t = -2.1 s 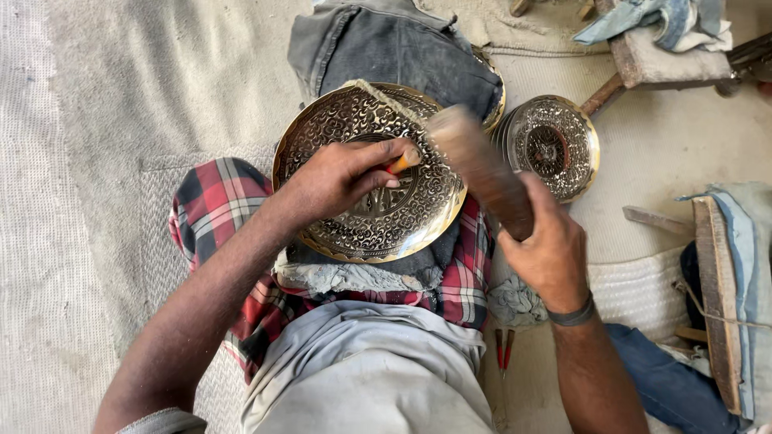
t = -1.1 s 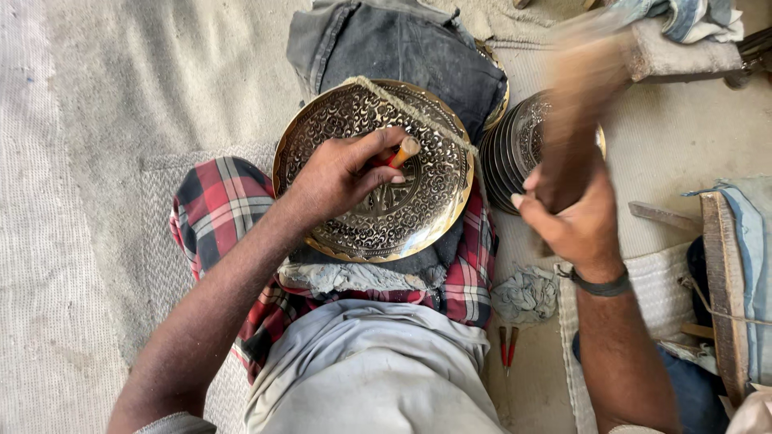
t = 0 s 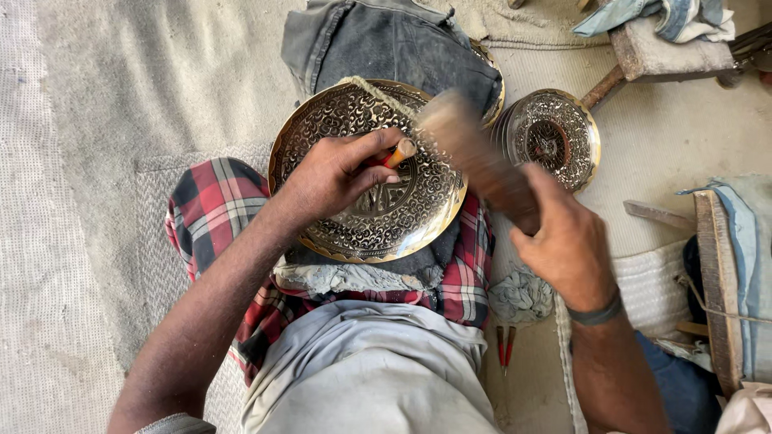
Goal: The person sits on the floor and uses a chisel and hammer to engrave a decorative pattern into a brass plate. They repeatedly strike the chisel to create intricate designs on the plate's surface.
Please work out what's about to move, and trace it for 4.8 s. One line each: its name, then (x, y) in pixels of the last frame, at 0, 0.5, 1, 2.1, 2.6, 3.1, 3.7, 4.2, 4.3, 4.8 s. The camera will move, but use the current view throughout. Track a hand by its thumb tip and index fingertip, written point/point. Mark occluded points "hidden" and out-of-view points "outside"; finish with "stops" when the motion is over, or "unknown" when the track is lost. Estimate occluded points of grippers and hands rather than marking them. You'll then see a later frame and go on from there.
wooden mallet stick: (492, 172) (530, 167) (488, 174) (561, 198) (487, 199) (533, 196) (509, 191) (479, 203) (526, 206) (499, 203)
orange and red handled chisel: (398, 156) (400, 156) (401, 154) (414, 170) (414, 169) (415, 172) (420, 170) (415, 172) stops
left hand: (395, 180)/(405, 136) (397, 181)/(409, 137) (398, 180)/(411, 135) (408, 192)/(428, 151) (407, 188)/(429, 146) (406, 191)/(429, 153) (408, 193)/(432, 157) (405, 190)/(430, 155) stops
right hand: (512, 223)/(530, 160) (513, 223)/(533, 164) (509, 219)/(533, 160) (491, 234)/(527, 190) (496, 238)/(524, 195) (498, 236)/(521, 200) (500, 235)/(523, 197) (488, 239)/(514, 201) stops

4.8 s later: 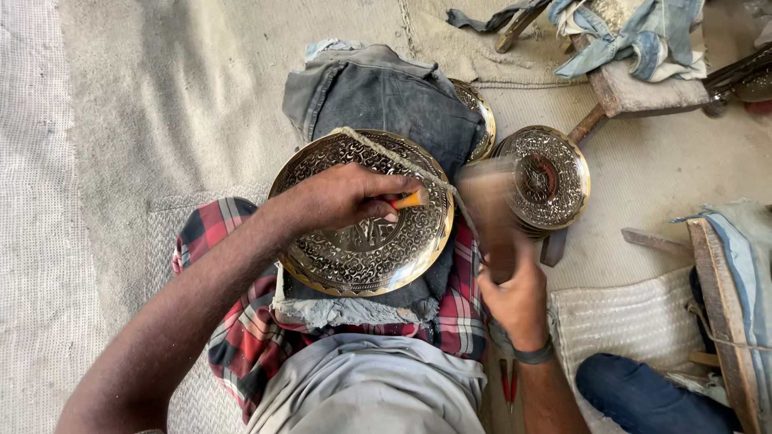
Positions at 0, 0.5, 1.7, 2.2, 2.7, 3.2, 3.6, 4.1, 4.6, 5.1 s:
wooden mallet stick: (496, 229) (494, 237) (501, 189) (514, 179) (499, 200) (565, 173) (528, 190) (576, 174) (492, 212) (507, 190)
orange and red handled chisel: (408, 200) (400, 179) (404, 182) (404, 176) (403, 180) (407, 176) (408, 183) stops
left hand: (395, 218)/(423, 188) (405, 203)/(401, 159) (410, 201)/(404, 157) (408, 201)/(405, 159) (407, 202)/(407, 157) (407, 203)/(409, 157) (408, 205)/(411, 161) (408, 206)/(413, 161) (404, 208)/(411, 165) (403, 206)/(406, 163)
right hand: (484, 267)/(510, 228) (480, 274)/(504, 234) (527, 225)/(535, 158) (526, 234)/(540, 169) (521, 235)/(539, 174) (516, 238)/(538, 191) (518, 238)/(535, 182) (511, 237)/(536, 194) (507, 248)/(522, 193) (511, 236)/(529, 181)

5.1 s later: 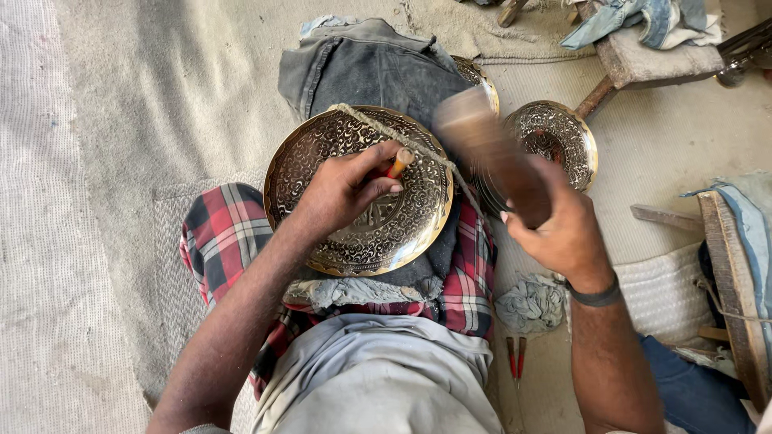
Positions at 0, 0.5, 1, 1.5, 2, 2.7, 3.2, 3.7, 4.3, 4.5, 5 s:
wooden mallet stick: (503, 169) (542, 155) (489, 186) (485, 178) (500, 179) (520, 179) (475, 198) (486, 212) (489, 212) (488, 218) (469, 164)
orange and red handled chisel: (399, 164) (402, 159) (397, 166) (397, 166) (399, 168) (399, 169) (393, 168) (205, 184) (199, 222) (342, 193) (368, 159)
left hand: (398, 188)/(399, 144) (401, 189)/(404, 144) (400, 190)/(405, 145) (396, 190)/(405, 146) (397, 189)/(407, 148) (396, 192)/(410, 152) (385, 185)/(399, 148) (230, 184)/(203, 171) (229, 219)/(186, 211) (354, 202)/(323, 174) (386, 175)/(363, 144)
right hand: (509, 215)/(526, 158) (506, 217)/(526, 171) (504, 223)/(521, 172) (503, 217)/(525, 170) (503, 226)/(520, 173) (491, 230)/(513, 181) (486, 242)/(508, 198) (469, 230)/(480, 203) (470, 221)/(479, 193) (471, 226)/(491, 191) (495, 202)/(500, 139)

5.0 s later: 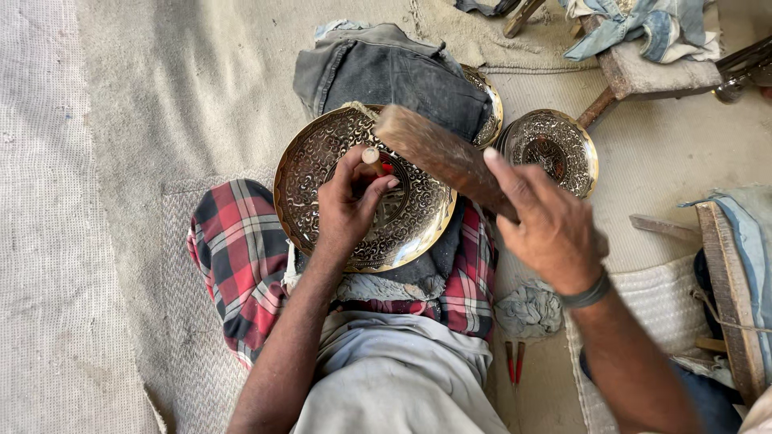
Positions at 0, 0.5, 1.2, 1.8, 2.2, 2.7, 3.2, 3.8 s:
wooden mallet stick: (473, 172) (508, 166) (497, 169) (499, 173) (490, 166) (489, 163) (481, 161) (480, 144)
right hand: (497, 210)/(505, 148) (527, 167)/(488, 130) (517, 198)/(508, 131) (512, 190)/(490, 131) (516, 203)/(493, 140) (502, 193)/(491, 121) (506, 196)/(500, 120) (503, 201)/(503, 121)

